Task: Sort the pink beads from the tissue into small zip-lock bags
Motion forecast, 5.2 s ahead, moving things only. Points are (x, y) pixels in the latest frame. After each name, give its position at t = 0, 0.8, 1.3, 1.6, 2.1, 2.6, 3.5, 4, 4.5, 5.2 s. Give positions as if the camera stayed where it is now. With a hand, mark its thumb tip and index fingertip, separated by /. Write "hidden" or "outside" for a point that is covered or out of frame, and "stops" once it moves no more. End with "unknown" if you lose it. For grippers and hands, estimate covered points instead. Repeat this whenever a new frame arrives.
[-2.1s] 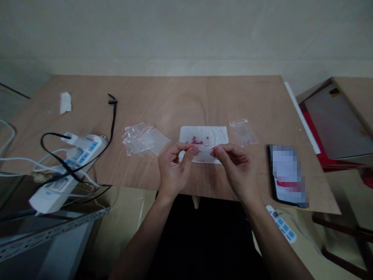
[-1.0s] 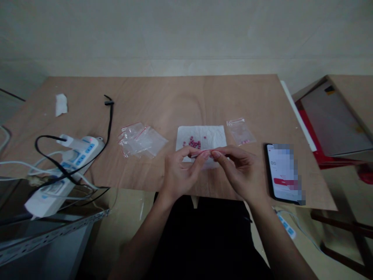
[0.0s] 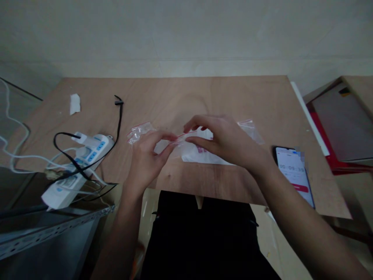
small clear zip-lock bag: (168, 145) (181, 143) (196, 149) (200, 157) (181, 156) (179, 155) (185, 150) (194, 148) (202, 152) (221, 152)
small clear zip-lock bag: (164, 148) (165, 159) (154, 155) stops
pink bead: hidden hidden hidden hidden hidden (205, 144) (211, 138) (198, 152) hidden hidden
left hand: (175, 142)/(176, 139) (163, 139)/(155, 118) (202, 153)/(199, 142) (200, 160)/(201, 152) (189, 158)/(185, 153) (188, 157)/(184, 151) (196, 152)/(191, 148) (209, 157)/(196, 141) (199, 142)/(195, 146) (220, 148)/(218, 148)
right hand: (186, 137)/(185, 135) (193, 132)/(195, 131) (197, 152)/(192, 147) (193, 166)/(197, 161) (203, 149)/(199, 144) (207, 143)/(205, 145) (208, 140)/(207, 139) (196, 155)/(196, 155) (210, 147)/(212, 145) (218, 147)/(216, 149)

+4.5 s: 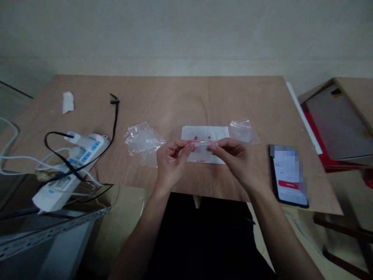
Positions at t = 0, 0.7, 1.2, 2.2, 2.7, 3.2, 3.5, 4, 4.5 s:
small clear zip-lock bag: (200, 152) (213, 152) (215, 154) (242, 134) stops
small clear zip-lock bag: (150, 155) (150, 155) (150, 155) (151, 150) (165, 154) (186, 165) (186, 170) (186, 169) (193, 162)
left hand: (197, 142)/(192, 146) (217, 147)/(216, 147) (219, 147)/(216, 149) (157, 151)/(145, 145) (173, 155)/(169, 152) (189, 166)/(190, 165) (191, 167)/(188, 166) (193, 161)/(191, 162) (200, 164)/(198, 154)
right hand: (208, 146)/(209, 144) (216, 147)/(214, 148) (219, 149)/(214, 149) (222, 130)/(220, 125) (179, 149)/(176, 145) (191, 156)/(190, 151) (197, 160)/(192, 165) (198, 170)/(194, 175) (202, 156)/(199, 155)

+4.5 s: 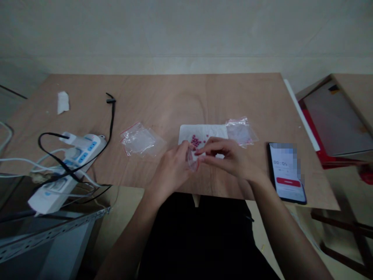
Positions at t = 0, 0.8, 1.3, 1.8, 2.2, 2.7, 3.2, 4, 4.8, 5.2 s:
small clear zip-lock bag: (192, 161) (176, 156) (172, 155) (177, 154) (191, 154) (198, 150) (197, 152) (200, 158) (206, 153) (241, 133)
pink bead: hidden (206, 141) (204, 138) (199, 140) (188, 150) hidden hidden hidden hidden hidden
left hand: (198, 162)/(196, 153) (189, 157)/(179, 150) (187, 157)/(178, 151) (193, 157)/(183, 149) (204, 159)/(197, 146) (196, 147)/(192, 144) (196, 144)/(193, 145) (201, 148)/(199, 150) (199, 146)/(199, 148) (134, 132)/(128, 131)
right hand: (200, 155)/(197, 154) (206, 138)/(202, 134) (206, 138)/(200, 139) (199, 139)/(197, 141) (193, 152)/(184, 153) (205, 147)/(205, 142) (209, 146)/(209, 148) (205, 151)/(205, 153) (214, 141)/(211, 142) (254, 118)/(253, 116)

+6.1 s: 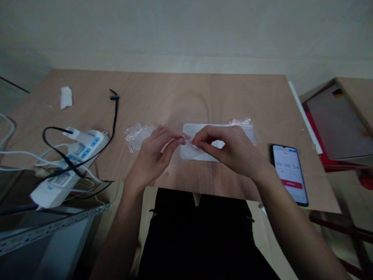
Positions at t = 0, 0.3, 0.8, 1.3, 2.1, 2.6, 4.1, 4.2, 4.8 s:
small clear zip-lock bag: (178, 149) (185, 160) (194, 159) (177, 157) (171, 157) (174, 156) (202, 151) (201, 151) (206, 153)
left hand: (182, 140)/(188, 142) (189, 142)/(197, 142) (212, 179)/(203, 141) (188, 159)/(182, 154) (182, 159)/(176, 157) (187, 156)/(179, 154) (196, 141)/(194, 142) (196, 141)/(193, 142) (203, 144)/(198, 149)
right hand: (197, 143)/(192, 145) (197, 154)/(193, 152) (195, 167)/(201, 166) (198, 146)/(198, 138) (205, 143)/(201, 145) (207, 144)/(200, 147) (210, 149)/(214, 129) (210, 148)/(214, 130) (212, 148)/(211, 147)

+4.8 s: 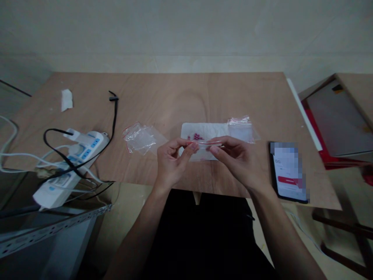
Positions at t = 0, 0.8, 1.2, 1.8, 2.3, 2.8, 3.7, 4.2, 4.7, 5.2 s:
small clear zip-lock bag: (202, 151) (204, 157) (246, 131) (248, 143) stops
small clear zip-lock bag: hidden (141, 139) (142, 139) (137, 139) (175, 146) (186, 157) (173, 159) (173, 158) (175, 157) (184, 154)
pink bead: hidden hidden hidden hidden hidden hidden (199, 137) (199, 137) (195, 138) (183, 150)
left hand: (199, 143)/(195, 147) (203, 151)/(206, 153) (147, 138)/(141, 137) (138, 135)/(138, 135) (175, 147)/(182, 145) (195, 163)/(196, 145) (185, 160)/(179, 157) (185, 160)/(179, 156) (187, 157)/(182, 152) (198, 155)/(192, 148)
right hand: (208, 146)/(208, 145) (202, 148)/(205, 151) (258, 117)/(254, 112) (230, 123)/(228, 117) (189, 145)/(185, 145) (186, 164)/(184, 156) (200, 136)/(197, 139) (200, 137)/(196, 138) (197, 138)/(193, 140) (188, 155)/(182, 153)

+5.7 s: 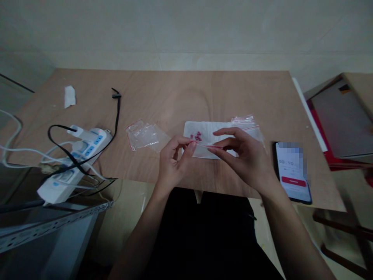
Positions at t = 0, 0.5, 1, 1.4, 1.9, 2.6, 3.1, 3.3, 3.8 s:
small clear zip-lock bag: (201, 151) (206, 151) (206, 156) (217, 158) (244, 132) stops
small clear zip-lock bag: hidden hidden hidden (154, 137) (153, 138) (154, 139) (178, 141) (186, 141) (187, 153)
left hand: (195, 144)/(194, 146) (202, 146)/(199, 148) (208, 150)/(205, 151) (202, 145)/(203, 149) (150, 137)/(141, 135) (163, 146)/(163, 141) (157, 137)/(166, 140) (167, 142)/(162, 146) (190, 144)/(190, 144)
right hand: (209, 149)/(212, 137) (212, 146)/(211, 149) (208, 148)/(205, 150) (227, 140)/(225, 137) (254, 122)/(257, 111) (226, 133)/(222, 128) (185, 140)/(182, 143) (194, 142)/(190, 141) (190, 155)/(184, 143)

